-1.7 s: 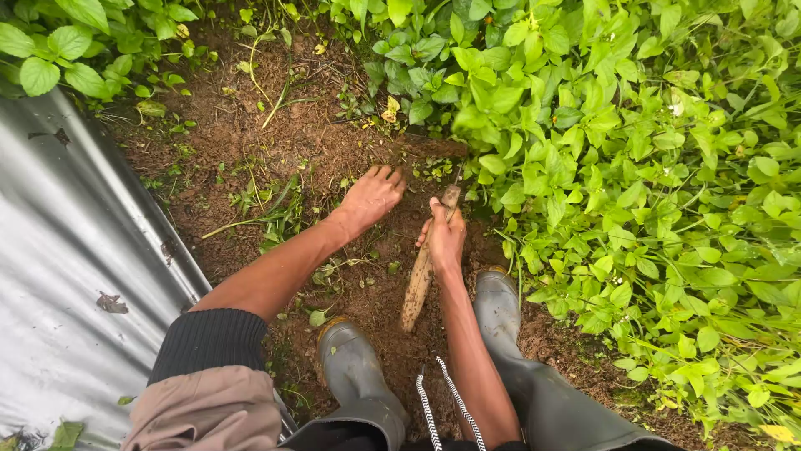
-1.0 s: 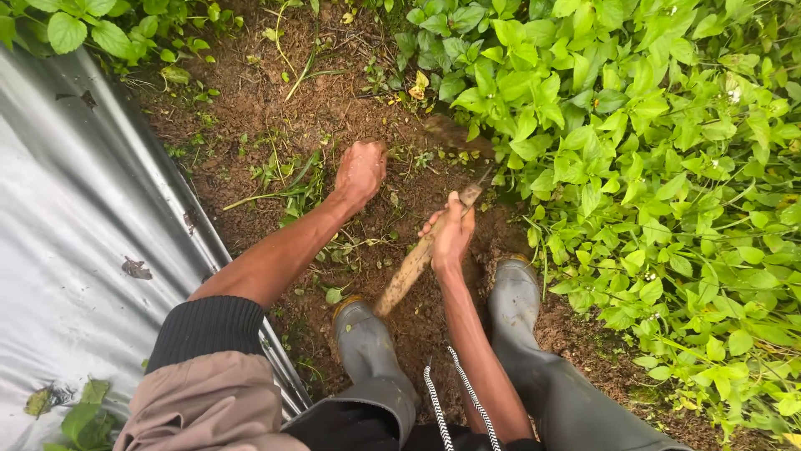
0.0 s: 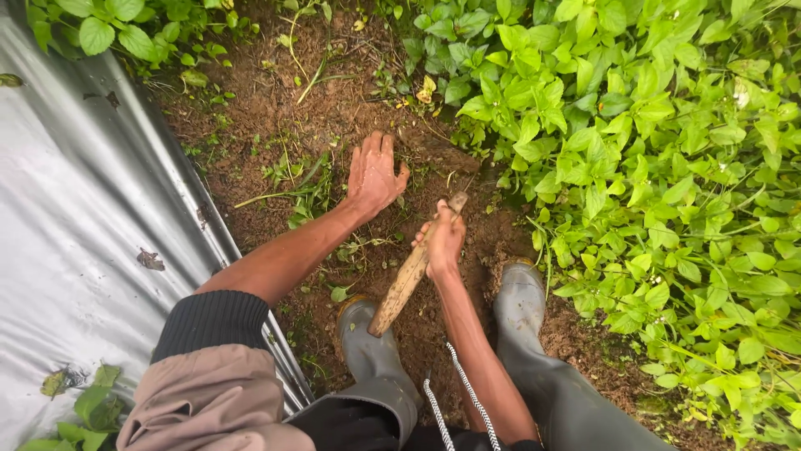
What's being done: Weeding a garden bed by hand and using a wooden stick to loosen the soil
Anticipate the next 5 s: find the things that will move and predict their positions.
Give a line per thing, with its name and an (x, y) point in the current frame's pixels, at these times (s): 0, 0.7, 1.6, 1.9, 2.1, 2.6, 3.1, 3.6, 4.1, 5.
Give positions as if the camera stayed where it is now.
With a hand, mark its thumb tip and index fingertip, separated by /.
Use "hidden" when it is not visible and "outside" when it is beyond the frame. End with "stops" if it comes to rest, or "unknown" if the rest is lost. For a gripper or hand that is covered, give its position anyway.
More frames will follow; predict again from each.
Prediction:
wooden-handled hand hoe: (432, 238) (437, 233) (445, 233) (447, 237) (441, 242) (448, 240) (432, 254) (429, 257) (443, 250) (413, 263)
left hand: (401, 166)/(389, 142) (381, 158)/(385, 143) (387, 161)/(396, 158) (391, 176)/(401, 172) (393, 170)/(404, 169) (400, 196)/(405, 184) (386, 194)/(392, 193) (399, 195)/(399, 164) (396, 188)/(392, 194) (375, 202)/(378, 207)
right hand: (443, 203)/(436, 214) (460, 191)/(452, 199) (464, 190)/(457, 203) (463, 200)/(456, 210) (447, 211)/(442, 221) (469, 200)/(460, 211) (441, 221)/(434, 234) (439, 222)/(435, 236) (464, 215)/(457, 227) (422, 232)/(417, 243)

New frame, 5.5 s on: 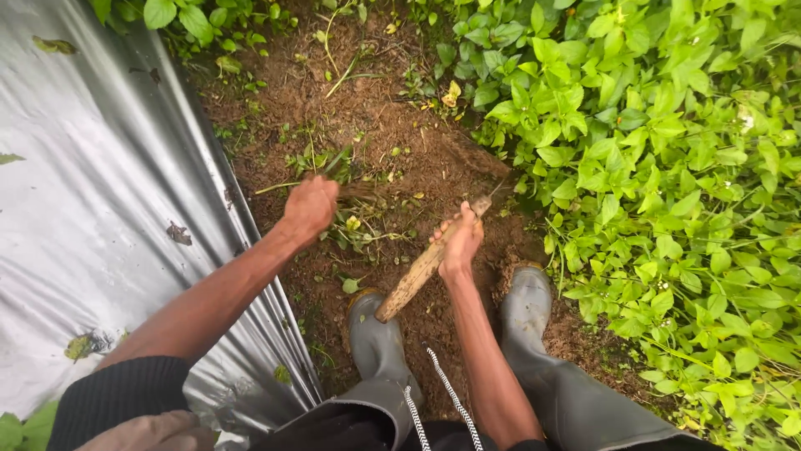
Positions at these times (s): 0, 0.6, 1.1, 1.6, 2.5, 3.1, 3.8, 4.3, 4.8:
wooden-handled hand hoe: (447, 241) (441, 227) (444, 222) (444, 223) (420, 218) (432, 232) (426, 262) (413, 289) (408, 276)
left hand: (330, 202)/(326, 205) (409, 162)/(411, 154) (407, 173)/(412, 182) (392, 179)/(399, 188) (379, 173)/(370, 165) (380, 203)/(385, 200) (376, 209)/(382, 211) (378, 200)/(365, 196) (348, 227)/(346, 205)
right hand: (467, 204)/(459, 215) (445, 188)/(442, 203) (446, 192)/(444, 205) (450, 184)/(445, 196) (416, 197)/(412, 211) (423, 192)/(421, 208) (426, 230)/(420, 248) (407, 257)/(404, 270) (401, 241)/(401, 260)

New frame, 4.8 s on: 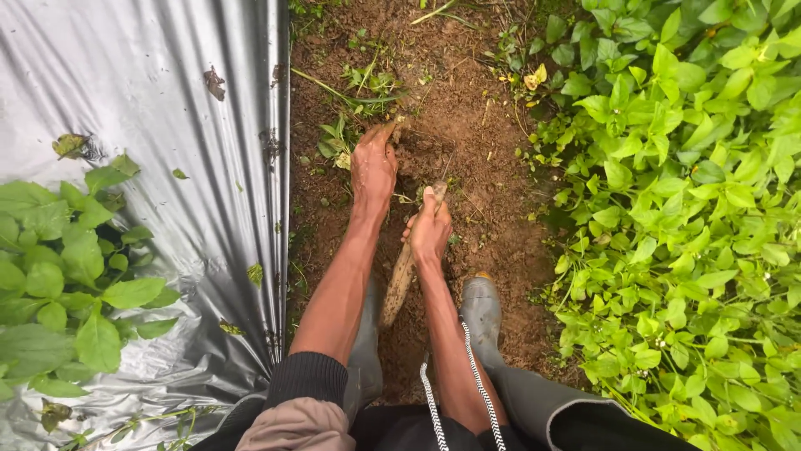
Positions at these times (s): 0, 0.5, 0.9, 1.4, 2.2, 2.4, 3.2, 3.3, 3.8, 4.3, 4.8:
wooden-handled hand hoe: (421, 228) (466, 158) (434, 115) (434, 180) (438, 171) (437, 212) outside outside hidden hidden hidden
bunch of pulled weeds with soil: (347, 125) (353, 114) (364, 91) (365, 115) (381, 121) (382, 144) (414, 293) (433, 292) outside hidden outside
left hand: (385, 152)/(393, 129) (372, 154)/(365, 143) (360, 89)/(342, 63) (357, 114)/(325, 103) (372, 130)/(323, 164) (369, 129)/(344, 178) (412, 281)/(355, 313) (435, 279)/(360, 315) unknown
right hand: (430, 190)/(420, 211) (482, 108)/(462, 129) (432, 66)/(426, 91) (425, 143)/(424, 166) (428, 130)/(426, 155) (426, 171)/(428, 192) (487, 381)/(472, 420) (546, 429)/outside unknown

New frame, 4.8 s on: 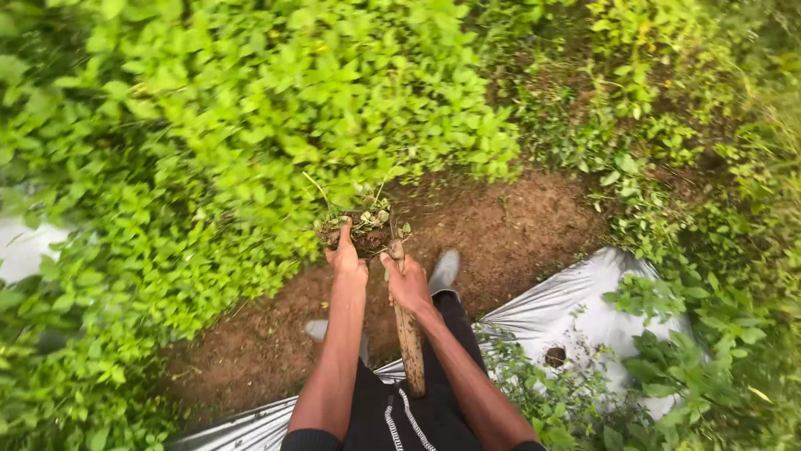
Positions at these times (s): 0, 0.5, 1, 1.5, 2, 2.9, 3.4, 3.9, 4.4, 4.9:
wooden-handled hand hoe: (403, 288) (561, 241) (642, 191) outside outside outside outside outside (789, 117) (614, 199)
bunch of pulled weeds with soil: (358, 225) (524, 175) (582, 137) (732, 52) hidden hidden hidden hidden hidden hidden
left hand: (351, 220)/(329, 250) (528, 173)/(489, 192) (591, 130)/(543, 137) (740, 33)/(679, 43) outside outside outside outside/(764, 41) (671, 94)/(664, 92) (495, 256)/(491, 255)
right hand: (384, 256)/(390, 274) (561, 214)/(556, 223) (651, 163)/(640, 172) outside outside outside outside outside (766, 102)/(753, 109) (578, 198)/(586, 200)

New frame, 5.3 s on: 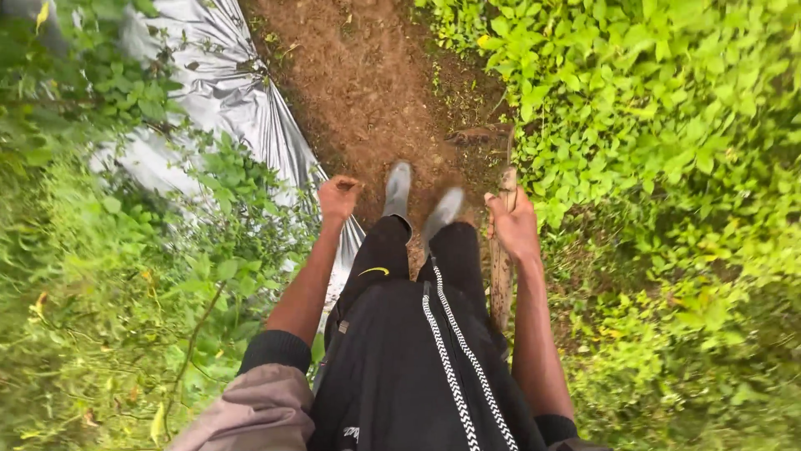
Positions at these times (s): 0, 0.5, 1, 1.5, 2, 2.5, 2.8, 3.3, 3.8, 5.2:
wooden-handled hand hoe: (504, 228) (535, 129) (503, 72) outside outside outside outside outside outside outside
left hand: (362, 183)/(357, 178) (341, 197)/(339, 196) (310, 147)/(305, 148) (284, 71)/(281, 62) outside outside outside outside outside outside
right hand: (491, 200)/(495, 202) (510, 109)/(518, 109) (474, 68)/(486, 56) outside outside outside outside outside outside outside

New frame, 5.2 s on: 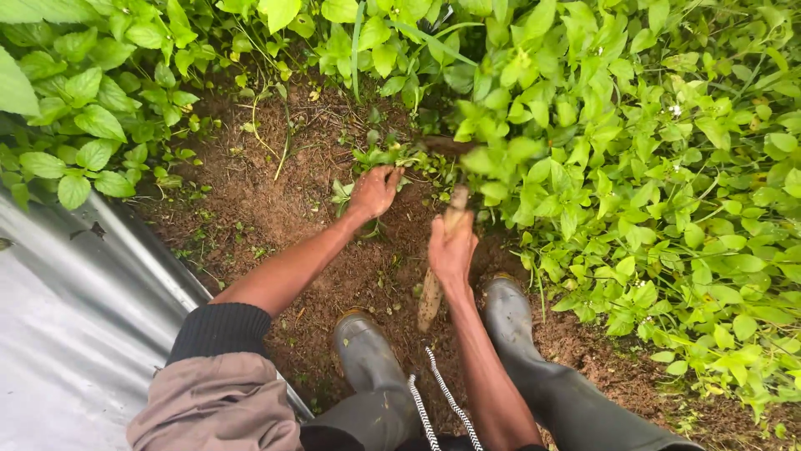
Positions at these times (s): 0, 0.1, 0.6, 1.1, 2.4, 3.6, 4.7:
wooden-handled hand hoe: (447, 236) (457, 227) (431, 227) (440, 229) (452, 251) (452, 252) (428, 235)
left hand: (398, 175)/(403, 180) (397, 177)/(397, 179) (385, 172)/(392, 175) (392, 176)/(390, 193) (382, 175)/(382, 189) (354, 177)/(360, 187) (374, 166)/(389, 172)
right hand: (444, 219)/(447, 215) (450, 220)/(456, 212) (423, 212)/(425, 214) (432, 219)/(437, 215) (450, 236)/(453, 237) (442, 242)/(451, 238) (414, 235)/(419, 231)

